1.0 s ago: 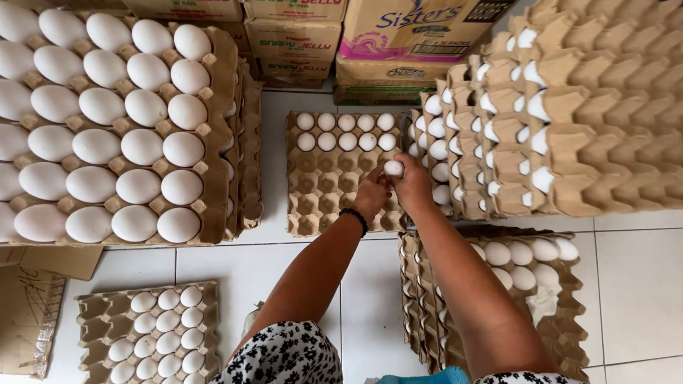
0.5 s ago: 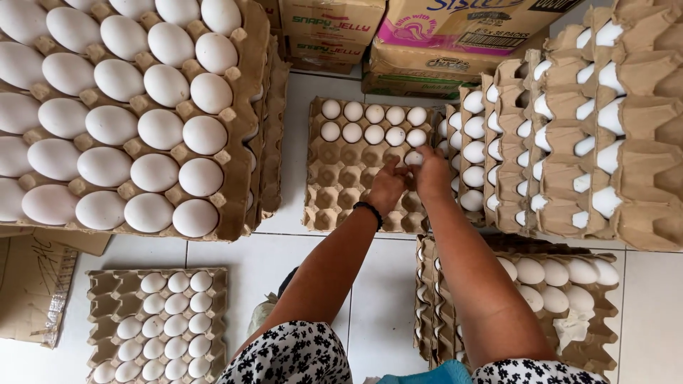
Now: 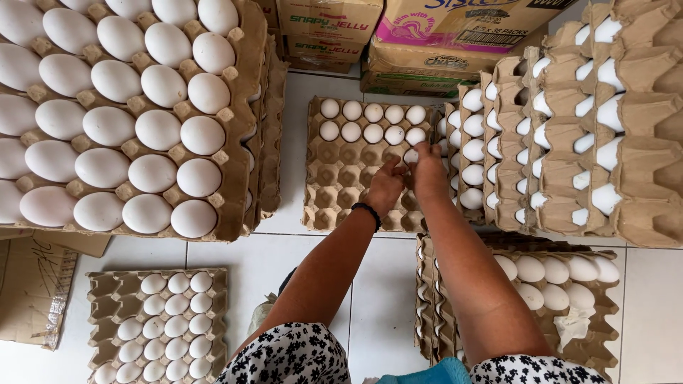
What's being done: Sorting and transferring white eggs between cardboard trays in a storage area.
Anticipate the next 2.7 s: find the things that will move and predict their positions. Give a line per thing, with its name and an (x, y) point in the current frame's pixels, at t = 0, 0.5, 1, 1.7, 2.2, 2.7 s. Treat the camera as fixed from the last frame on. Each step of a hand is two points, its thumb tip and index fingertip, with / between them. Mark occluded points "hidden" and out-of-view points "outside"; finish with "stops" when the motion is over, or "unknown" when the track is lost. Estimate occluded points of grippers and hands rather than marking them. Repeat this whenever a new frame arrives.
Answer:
left hand: (400, 176)/(400, 158) (401, 177)/(402, 157) (412, 182)/(414, 173) (516, 358)/(504, 348) outside outside/(468, 373)
right hand: (414, 168)/(415, 147) (410, 171)/(412, 147) (427, 220)/(423, 192) outside outside outside

